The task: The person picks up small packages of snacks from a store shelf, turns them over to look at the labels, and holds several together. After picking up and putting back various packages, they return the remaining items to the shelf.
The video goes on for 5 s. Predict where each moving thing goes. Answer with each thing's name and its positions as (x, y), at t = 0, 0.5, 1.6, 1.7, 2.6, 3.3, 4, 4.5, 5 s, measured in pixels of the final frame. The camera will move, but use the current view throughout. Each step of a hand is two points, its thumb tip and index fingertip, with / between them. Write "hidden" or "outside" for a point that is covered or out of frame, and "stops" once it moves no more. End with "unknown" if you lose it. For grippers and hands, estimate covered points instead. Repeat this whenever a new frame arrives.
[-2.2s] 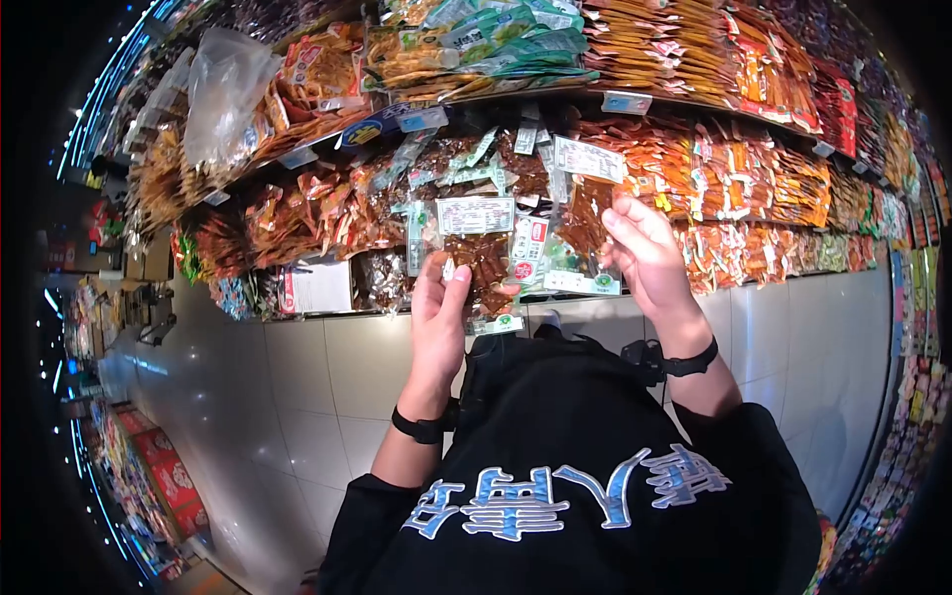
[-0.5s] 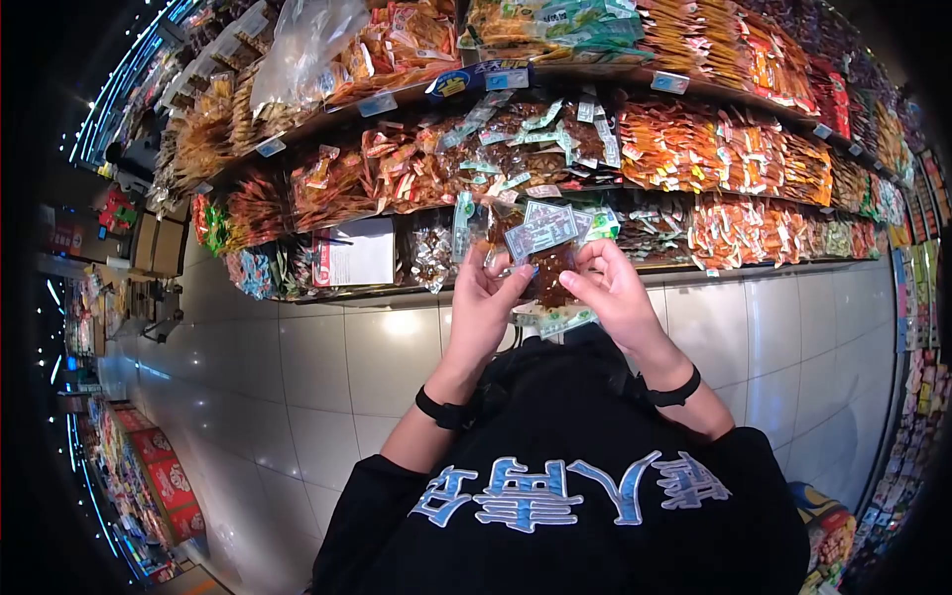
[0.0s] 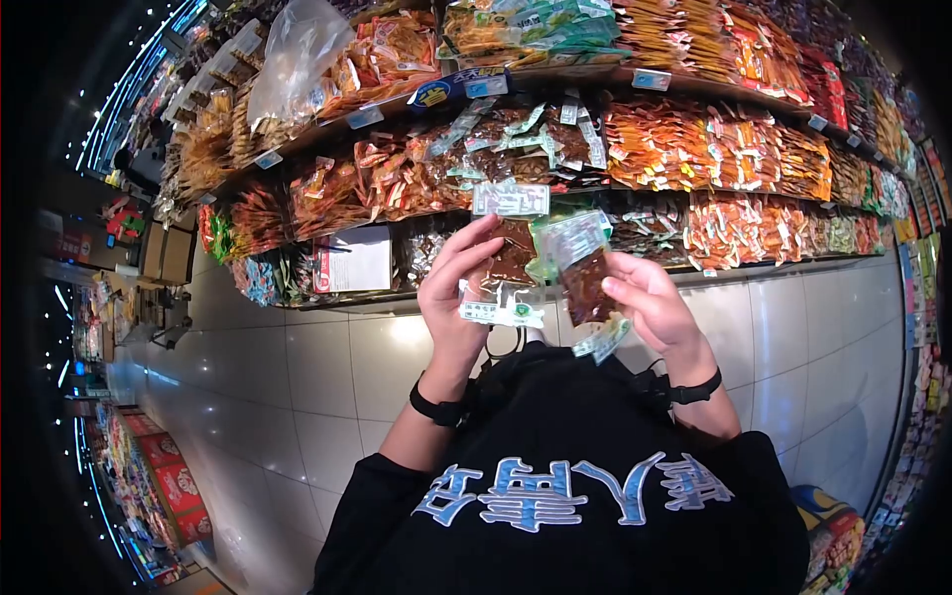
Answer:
clear packet of brown snack: (507, 253) (677, 285) (630, 245) (606, 224) hidden hidden hidden hidden hidden
clear packet of brown snack: (588, 286) (763, 295) (633, 241) (610, 221) hidden hidden hidden hidden hidden
left hand: (493, 261)/(502, 239) (655, 299)/(677, 281) (630, 249)/(623, 238) (604, 224)/(600, 217) (505, 105)/(511, 105) (544, 135)/(546, 144) (573, 225)/(572, 224) (571, 229)/(571, 230) (550, 243)/(554, 242)
right hand: (605, 285)/(583, 258) (784, 290)/(770, 265) (643, 240)/(644, 209) (624, 223)/(624, 196) (665, 229)/(667, 226) (655, 242)/(659, 232) (614, 229)/(616, 231) (628, 208)/(627, 210) (639, 217)/(628, 206)

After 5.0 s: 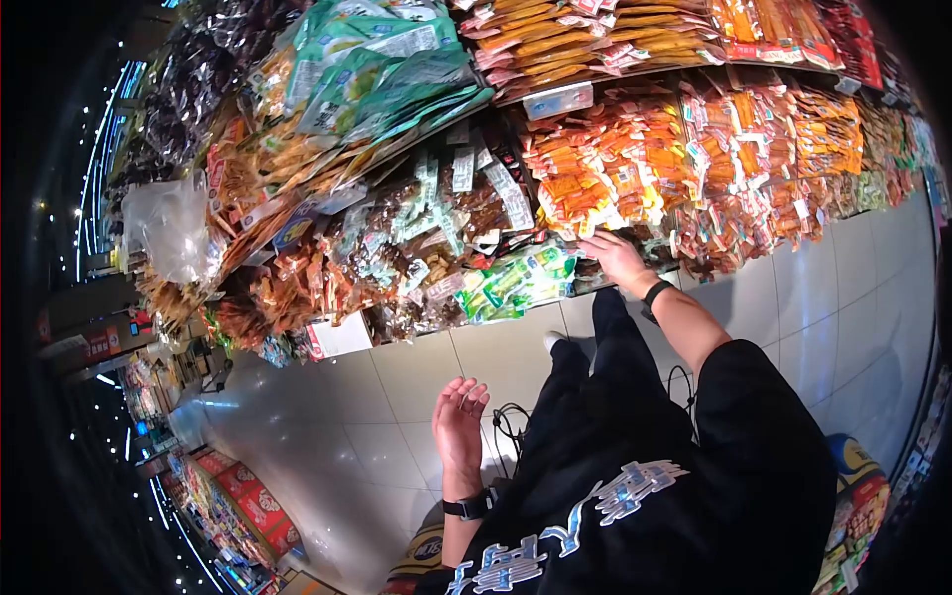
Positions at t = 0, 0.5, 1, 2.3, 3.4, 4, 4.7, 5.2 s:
bunch of clear brown snack packets: hidden (598, 302) (469, 448) (576, 409) (520, 418) (500, 428) (552, 436) (576, 449)
clear packet of brown snack: hidden hidden hidden (609, 413) (610, 385) (593, 434) (651, 371) (745, 446)
left hand: (451, 392)/(461, 379) (429, 444)/(441, 432) (444, 462)/(472, 426) (592, 426)/(575, 366) (549, 433)/(519, 400) (502, 446)/(488, 414) (555, 459)/(553, 408) (567, 464)/(570, 414)
right hand: (597, 255)/(581, 245) (608, 290)/(606, 277) (467, 434)/(460, 428) (617, 396)/(616, 354) (649, 375)/(649, 334) (669, 429)/(638, 399) (688, 418)/(699, 383) (710, 438)/(718, 435)

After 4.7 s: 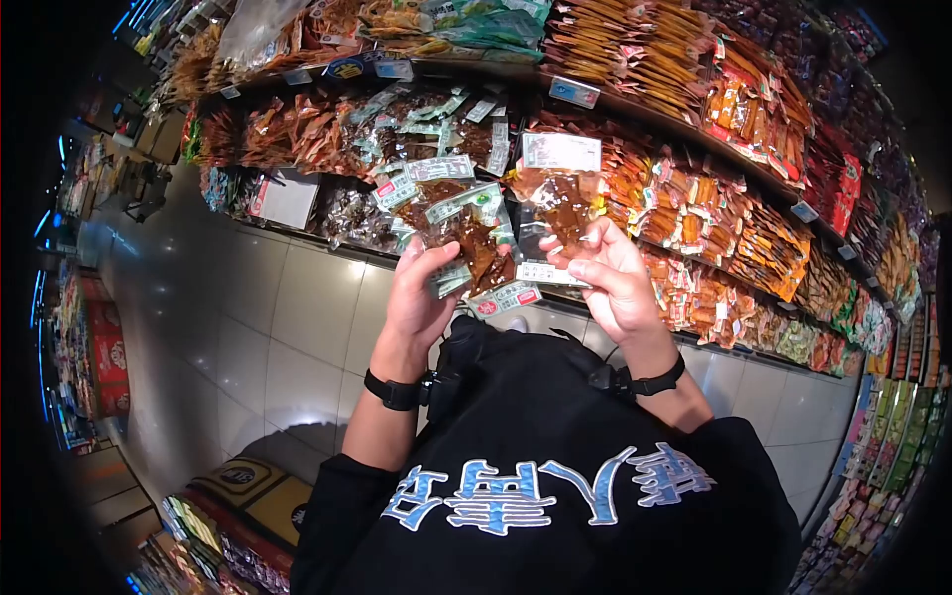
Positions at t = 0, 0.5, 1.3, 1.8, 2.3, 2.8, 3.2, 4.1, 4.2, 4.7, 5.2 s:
bunch of clear brown snack packets: (461, 231) (474, 250) (472, 233) (490, 236) (491, 227) (499, 233) (499, 230) (501, 247) (495, 246) (424, 251) (325, 255)
clear packet of brown snack: (559, 205) (623, 279) (531, 304) (560, 242) (565, 240) (583, 237) (628, 219) (560, 247) (554, 246) (565, 206) (360, 232)
left hand: (455, 245)/(473, 215) (464, 250)/(483, 221) (463, 236)/(484, 222) (508, 272)/(514, 235) (519, 279)/(516, 238) (501, 258)/(521, 231) (498, 256)/(523, 230) (491, 250)/(510, 233) (478, 250)/(505, 237) (417, 256)/(447, 241) (335, 273)/(331, 248)
right hand: (574, 268)/(590, 243) (592, 261)/(601, 244) (536, 299)/(513, 278) (579, 205)/(561, 186) (584, 204)/(566, 188) (576, 241)/(575, 203) (628, 221)/(615, 194) (555, 229)/(556, 195) (551, 227)/(552, 195) (564, 187)/(568, 163) (341, 252)/(367, 221)

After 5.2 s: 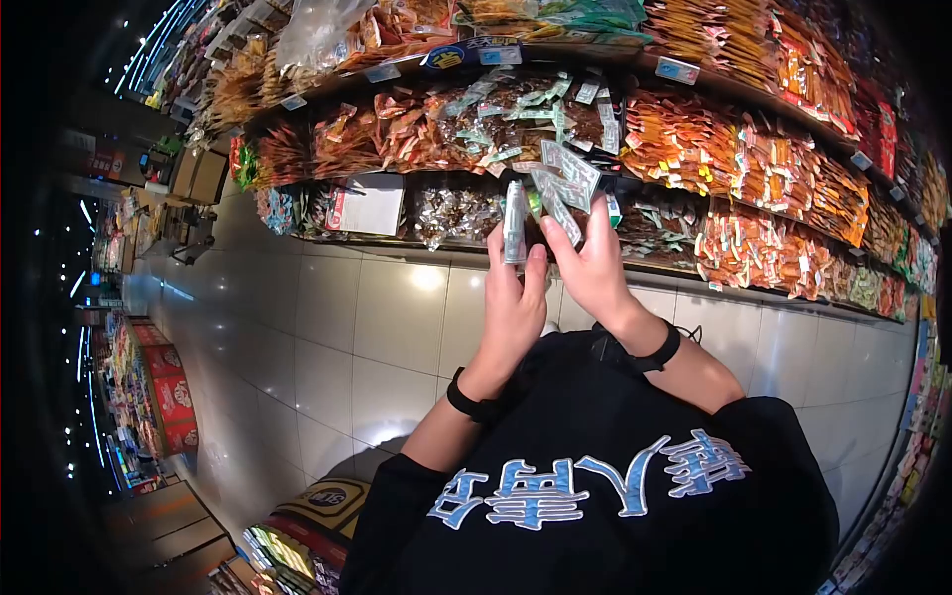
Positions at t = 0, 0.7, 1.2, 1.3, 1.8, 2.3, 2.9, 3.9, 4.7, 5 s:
bunch of clear brown snack packets: (516, 231) (446, 276) (425, 296) (413, 304) (416, 296) (467, 267) (485, 273) (626, 188) (663, 128) (693, 174)
clear packet of brown snack: (565, 201) (519, 279) (505, 292) (501, 292) (561, 259) (573, 284) (593, 237) (684, 165) (750, 134) (732, 167)
left hand: (535, 248)/(521, 223) (436, 288)/(457, 263) (400, 311)/(428, 282) (392, 317)/(420, 280) (396, 287)/(429, 265) (456, 244)/(471, 235) (458, 215)/(486, 233) (621, 158)/(635, 157) (641, 90)/(658, 75) (670, 137)/(689, 126)
right hand: (548, 222)/(568, 190) (523, 275)/(527, 241) (503, 299)/(488, 257) (495, 304)/(479, 257) (561, 267)/(553, 207) (570, 295)/(569, 233) (592, 242)/(586, 193) (680, 171)/(662, 135) (759, 125)/(724, 94) (731, 161)/(716, 123)

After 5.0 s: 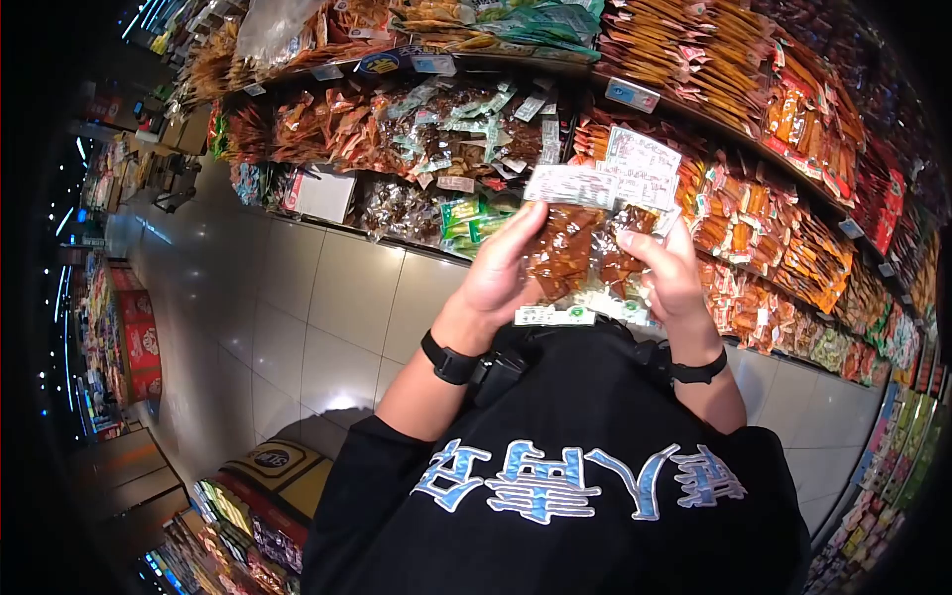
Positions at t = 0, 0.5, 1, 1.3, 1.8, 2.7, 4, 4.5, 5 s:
bunch of clear brown snack packets: (565, 247) (583, 257) (440, 231) (373, 232) (365, 210) (359, 214) hidden hidden hidden
clear packet of brown snack: (628, 242) (586, 257) (441, 231) (374, 232) (365, 210) (359, 214) hidden hidden hidden
left hand: (538, 202)/(580, 184) (568, 237)/(555, 197) (437, 228)/(437, 201) (375, 229)/(370, 222) (365, 213)/(376, 206) (367, 233)/(368, 232) (368, 231)/(375, 231) (359, 251)/(366, 250) (374, 235)/(380, 235)
right hand: (626, 236)/(624, 181) (615, 227)/(602, 201) (465, 218)/(467, 196) (411, 211)/(416, 200) (349, 217)/(359, 211) (356, 225)/(361, 210) (392, 109)/(386, 80) (372, 119)/(371, 78) (402, 167)/(400, 144)

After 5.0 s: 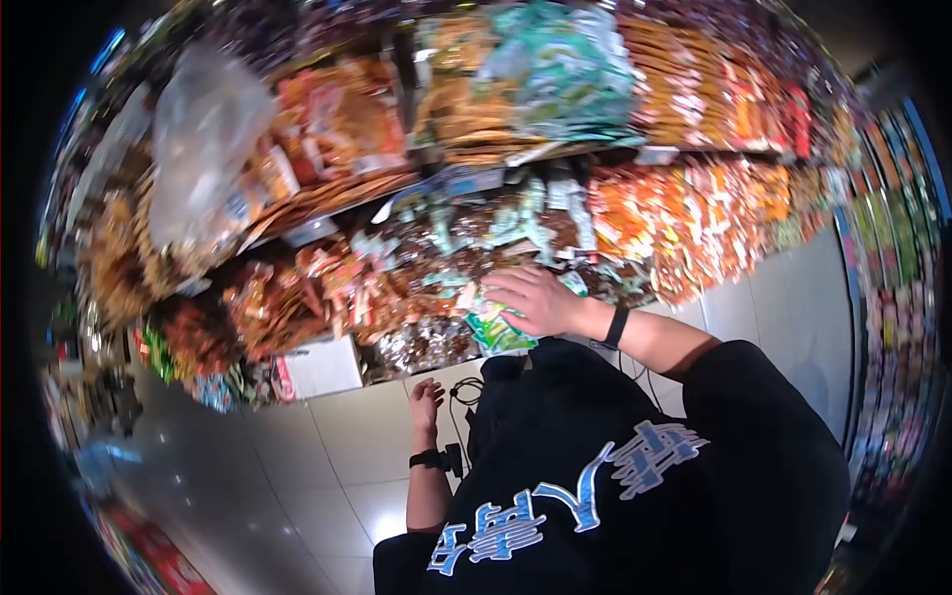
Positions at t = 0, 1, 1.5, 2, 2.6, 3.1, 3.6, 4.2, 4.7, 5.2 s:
bunch of clear brown snack packets: hidden hidden hidden hidden (643, 303) (675, 352) (688, 361) (618, 398) (508, 452) (497, 450)
clear packet of brown snack: hidden hidden hidden hidden hidden hidden hidden (634, 361) (578, 378) (629, 380)
left hand: (430, 384)/(433, 380) (530, 419)/(528, 416) (564, 456)/(560, 455) (605, 491)/(598, 488) (646, 511)/(636, 507) (668, 417)/(642, 396) (690, 378)/(671, 349) (629, 404)/(603, 369) (520, 458)/(507, 421) (510, 470)/(497, 421)
right hand: (506, 315)/(491, 292) (607, 303)/(597, 286) (596, 302)/(587, 294) (607, 302)/(591, 293) (648, 304)/(642, 290) (684, 333)/(666, 327) (694, 347)/(667, 321) (647, 348)/(629, 328) (593, 394)/(607, 373) (651, 400)/(596, 369)

